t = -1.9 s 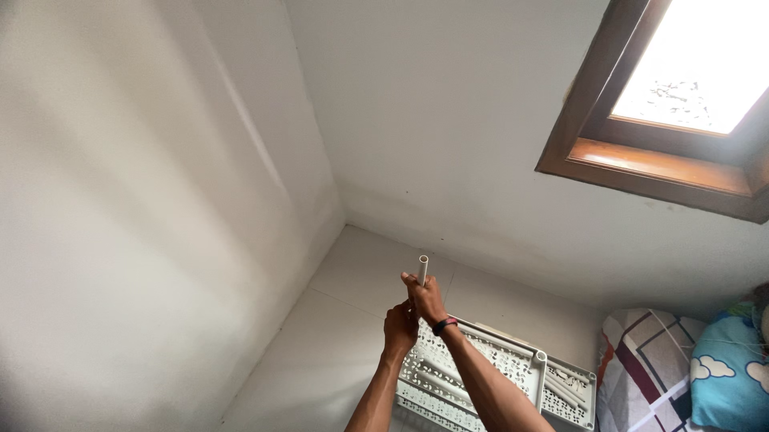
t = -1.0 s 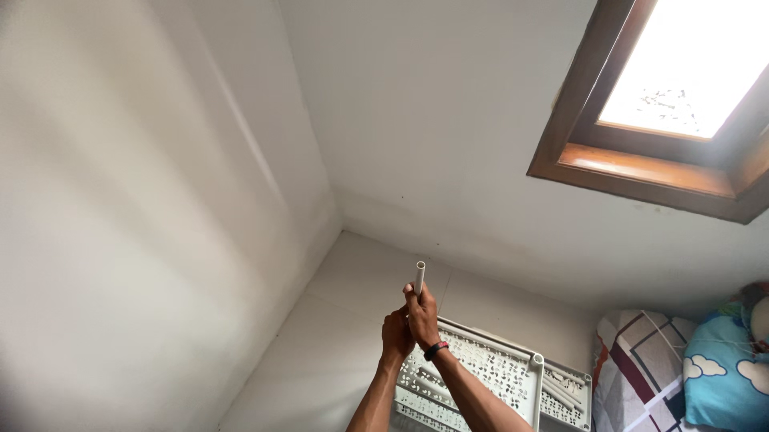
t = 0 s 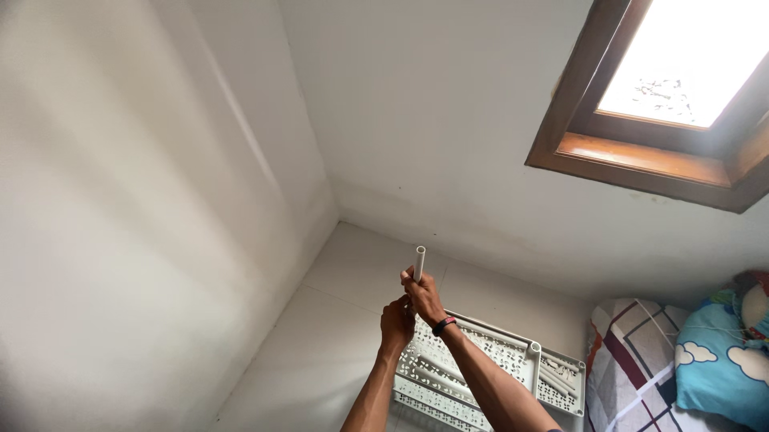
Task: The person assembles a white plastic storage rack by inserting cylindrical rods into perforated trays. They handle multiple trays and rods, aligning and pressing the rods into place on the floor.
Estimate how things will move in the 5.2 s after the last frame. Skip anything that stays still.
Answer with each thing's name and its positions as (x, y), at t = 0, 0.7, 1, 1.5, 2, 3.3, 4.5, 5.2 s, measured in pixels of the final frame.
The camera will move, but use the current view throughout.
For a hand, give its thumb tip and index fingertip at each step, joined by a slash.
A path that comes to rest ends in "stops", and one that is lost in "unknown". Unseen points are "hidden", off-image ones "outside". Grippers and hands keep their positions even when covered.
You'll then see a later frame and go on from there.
white plastic storage rack: (463, 365) (464, 366) (470, 373) (470, 373) (470, 373) (457, 380) (451, 381) (441, 384)
white plastic rod: (418, 274) (483, 299) (502, 313) (488, 355) (483, 372) (496, 383) stops
left hand: (415, 302)/(415, 301) (419, 300)/(420, 290) (454, 329)/(457, 315) (436, 346)/(443, 337) (430, 358)/(437, 351) outside outside outside
right hand: (404, 273)/(407, 286) (472, 292)/(459, 301) (480, 309)/(470, 313) (508, 373)/(505, 363) (503, 392)/(501, 383) (533, 418)/(521, 418) (524, 411)/(513, 430) (511, 415)/outside

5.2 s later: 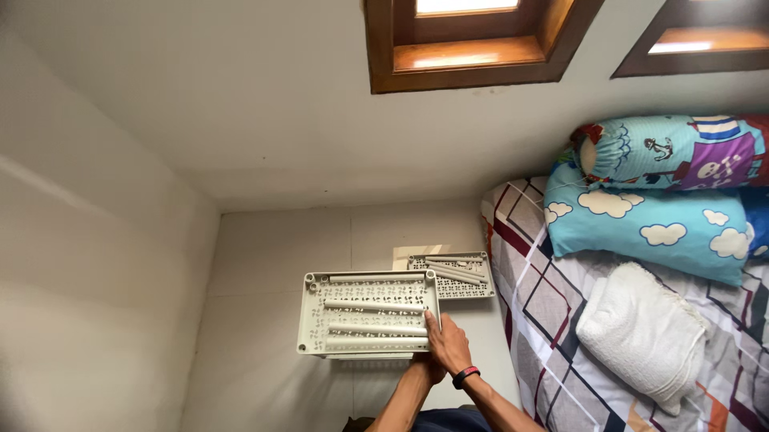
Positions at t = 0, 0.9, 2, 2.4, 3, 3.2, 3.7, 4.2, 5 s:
left hand: (450, 351)/(451, 340) (455, 347)/(445, 329) (439, 355)/(443, 339) (446, 359)/(442, 338) (435, 367)/(436, 351) (430, 363)/(429, 346) (432, 365)/(431, 369) (434, 364)/(432, 348) (450, 280)/(438, 261)
right hand: (428, 313)/(437, 330) (431, 318)/(430, 340) (435, 317)/(432, 327) (435, 317)/(433, 331) (431, 319)/(435, 337) (432, 318)/(434, 338) (430, 314)/(428, 340) (429, 315)/(429, 345) (423, 289)/(424, 284)

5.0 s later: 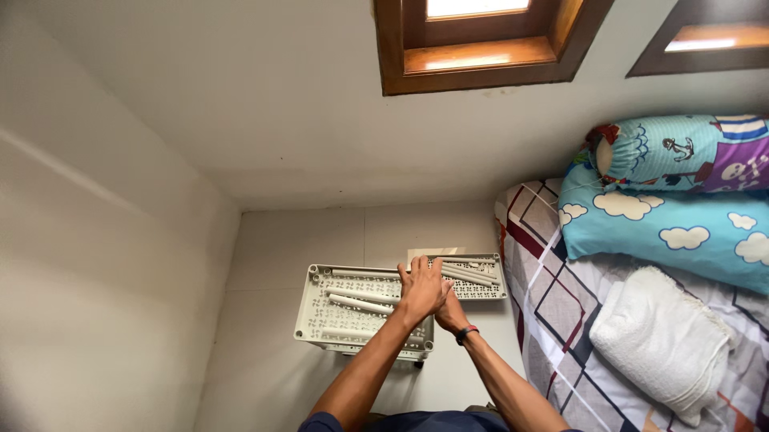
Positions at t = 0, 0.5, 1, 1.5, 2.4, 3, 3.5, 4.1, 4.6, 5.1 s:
white plastic storage rack: (365, 310) (364, 317) (364, 320) (365, 322) (364, 324) (366, 332) stops
left hand: (450, 282)/(439, 263) (437, 284)/(429, 276) (439, 289)/(432, 289) (440, 297)/(433, 295) (442, 299)/(435, 296) (439, 306)/(431, 306) (440, 305)/(432, 307) (440, 321)/(430, 308) (440, 319)/(434, 312) (440, 317)/(435, 312)

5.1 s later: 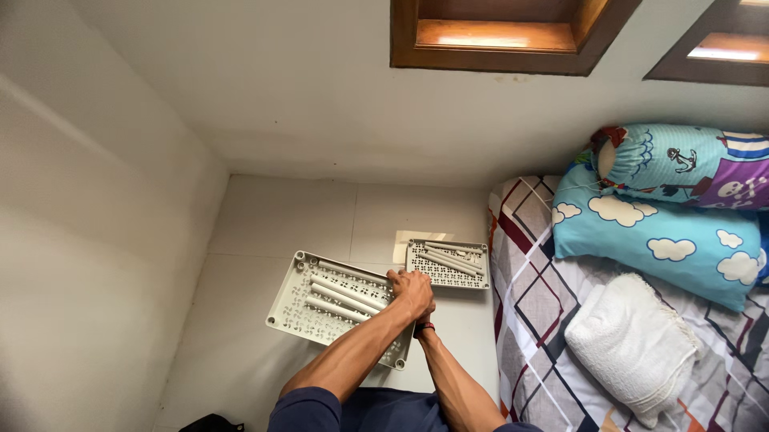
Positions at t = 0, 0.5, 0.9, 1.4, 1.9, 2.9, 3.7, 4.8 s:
white plastic storage rack: (344, 310) (343, 311) (342, 312) (346, 312) (348, 309) (364, 290) stops
left hand: (424, 301)/(419, 295) (423, 299)/(419, 297) (425, 298)/(420, 296) (429, 292)/(417, 280) (417, 383)/(426, 353) (432, 329)/(434, 322) (449, 322)/(443, 322) (450, 322)/(441, 324)
right hand: (411, 284)/(408, 283) (410, 282)/(407, 281) (411, 281)/(410, 279) (403, 295)/(405, 284) (424, 338)/(424, 319) (426, 335)/(423, 334) (427, 320)/(425, 309) (421, 317)/(427, 302)

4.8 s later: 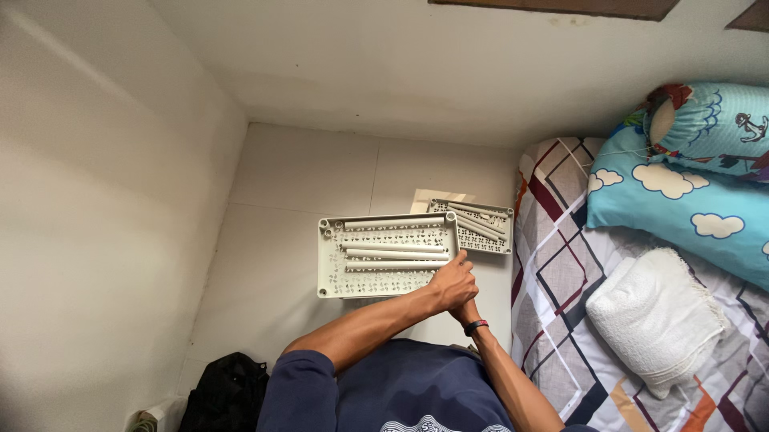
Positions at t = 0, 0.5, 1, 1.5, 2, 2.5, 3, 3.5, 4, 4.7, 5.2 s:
white plastic storage rack: (387, 256) (386, 256) (385, 254) (387, 255) (391, 253) (391, 253) (397, 245) (398, 245) (400, 248) stops
left hand: (468, 292)/(458, 293) (468, 290)/(459, 293) (470, 290)/(461, 291) (463, 288)/(463, 288) (456, 280)/(456, 261) (346, 256)/(346, 245) (338, 288)/(330, 267) (338, 290)/(343, 285) (336, 296)/(340, 276) (343, 294)/(341, 289) (342, 296)/(352, 291)
right hand: (436, 284)/(443, 270) (435, 286)/(440, 265) (437, 283)/(442, 271) (439, 289)/(443, 274) (466, 291)/(483, 260) (393, 275)/(403, 256) (337, 300)/(324, 269) (324, 303)/(327, 292) (316, 304)/(327, 281) (313, 296)/(334, 280) (319, 299)/(344, 282)

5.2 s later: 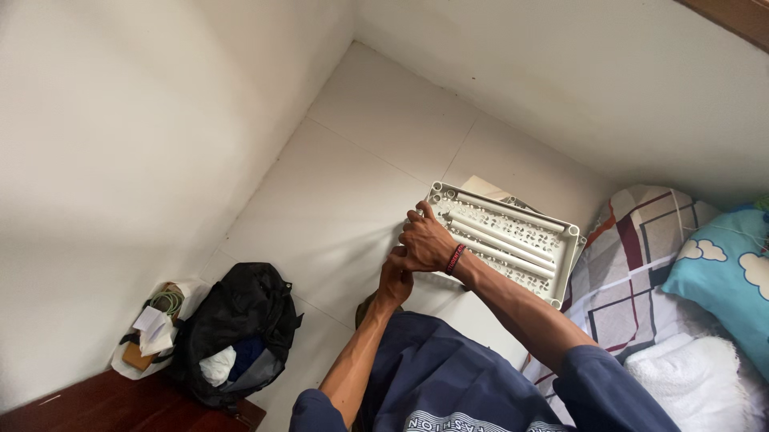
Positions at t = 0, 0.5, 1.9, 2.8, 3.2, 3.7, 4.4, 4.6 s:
white plastic storage rack: (494, 245) (495, 244) (492, 250) (493, 247) (493, 257) (484, 268) stops
left hand: (407, 263)/(421, 263) (410, 260)/(416, 252) (430, 253)/(421, 239) (427, 253)/(418, 240) (403, 241)/(416, 229) (400, 233)/(395, 236) (416, 199)/(420, 194) (417, 199)/(421, 193)
right hand: (392, 258)/(419, 252) (399, 257)/(415, 253) (405, 253)/(413, 252) (402, 256)/(408, 250) (403, 256)/(414, 252) (383, 238)/(403, 247) (393, 206)/(418, 218) (396, 206)/(417, 215)

